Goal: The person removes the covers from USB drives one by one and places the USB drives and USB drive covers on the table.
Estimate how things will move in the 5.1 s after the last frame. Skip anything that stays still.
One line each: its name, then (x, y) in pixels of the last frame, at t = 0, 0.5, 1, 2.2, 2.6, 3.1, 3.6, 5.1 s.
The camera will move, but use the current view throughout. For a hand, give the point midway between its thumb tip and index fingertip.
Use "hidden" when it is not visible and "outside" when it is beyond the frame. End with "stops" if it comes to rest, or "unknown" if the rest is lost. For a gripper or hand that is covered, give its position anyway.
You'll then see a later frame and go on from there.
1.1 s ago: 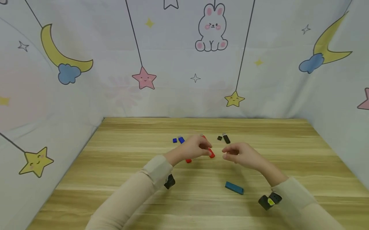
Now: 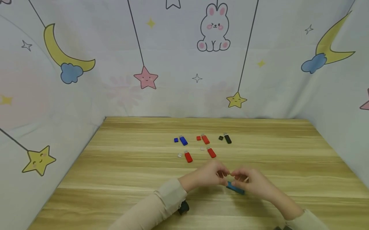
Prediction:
teal USB drive: (238, 190) (234, 186) (233, 185) (233, 186) (228, 185) (221, 188) (216, 196) (219, 192)
teal USB cover: (229, 185) (229, 184) (228, 183) (227, 183) (224, 182) (217, 186) (212, 195) (210, 188)
left hand: (225, 179) (226, 183) (226, 185) (223, 185) (221, 185) (215, 189) (210, 197) (206, 190)
right hand: (226, 178) (227, 185) (226, 186) (225, 187) (221, 185) (215, 188) (211, 198) (213, 191)

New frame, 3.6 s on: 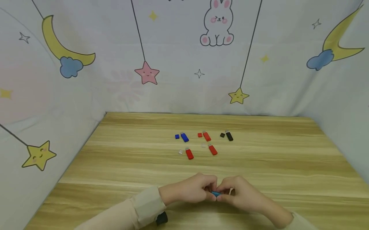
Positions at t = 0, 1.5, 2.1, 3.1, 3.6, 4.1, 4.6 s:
teal USB drive: (217, 194) (220, 191) (229, 170) (240, 145) (238, 143) (237, 146) (237, 149)
teal USB cover: (213, 193) (211, 186) (212, 168) (224, 140) (226, 140) (226, 142) (227, 143)
left hand: (211, 195) (207, 188) (210, 169) (222, 141) stops
right hand: (212, 196) (214, 190) (224, 169) (233, 140) (231, 139) (231, 142) (231, 144)

